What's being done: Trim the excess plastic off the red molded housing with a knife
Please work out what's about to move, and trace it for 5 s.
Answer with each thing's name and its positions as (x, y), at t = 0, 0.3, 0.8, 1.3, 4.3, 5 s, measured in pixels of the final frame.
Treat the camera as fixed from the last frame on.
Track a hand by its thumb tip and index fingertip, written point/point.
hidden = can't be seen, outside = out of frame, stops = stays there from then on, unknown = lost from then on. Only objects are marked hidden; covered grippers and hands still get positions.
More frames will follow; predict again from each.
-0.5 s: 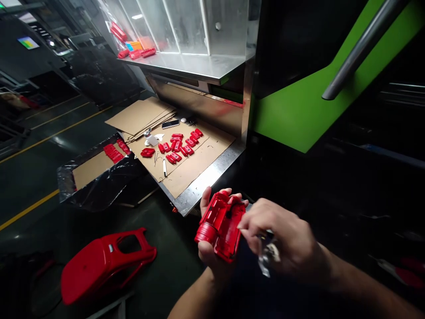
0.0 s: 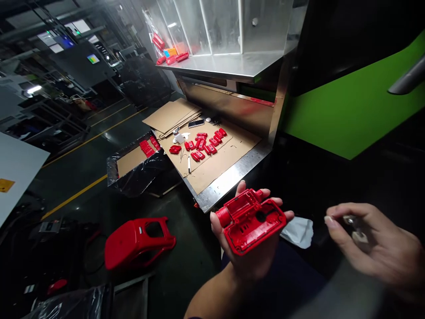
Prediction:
red molded plastic housing: (251, 222) (248, 220) (242, 212) (242, 211) (244, 222) (266, 235)
small metal cutter: (356, 230) (334, 213) (326, 202) (266, 205) (282, 204) (280, 205)
left hand: (209, 212)/(242, 185) (212, 204)/(246, 185) (206, 213)/(229, 181) (246, 234)/(211, 192) (223, 228)/(225, 191) (291, 261)/(233, 205)
right hand: (328, 218)/(332, 213) (316, 208)/(324, 206) (330, 208)/(310, 195) (262, 204)/(257, 207) (269, 215)/(269, 205) (265, 211)/(267, 215)

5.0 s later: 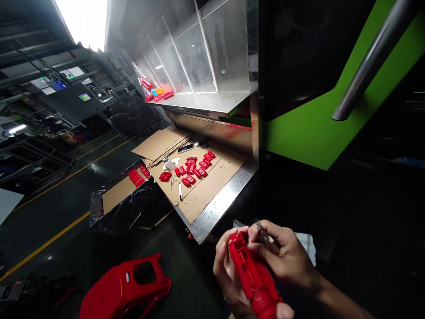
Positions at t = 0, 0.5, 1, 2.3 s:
red molded plastic housing: (252, 275) (213, 238) (213, 237) (133, 214)
small metal cutter: (265, 236) (333, 214) hidden (216, 199)
left hand: (277, 304)/(219, 242) (184, 241)/(204, 220) (185, 236)/(205, 212) (109, 222)/(146, 196)
right hand: (252, 244)/(254, 248) (317, 218)/(318, 213) unknown

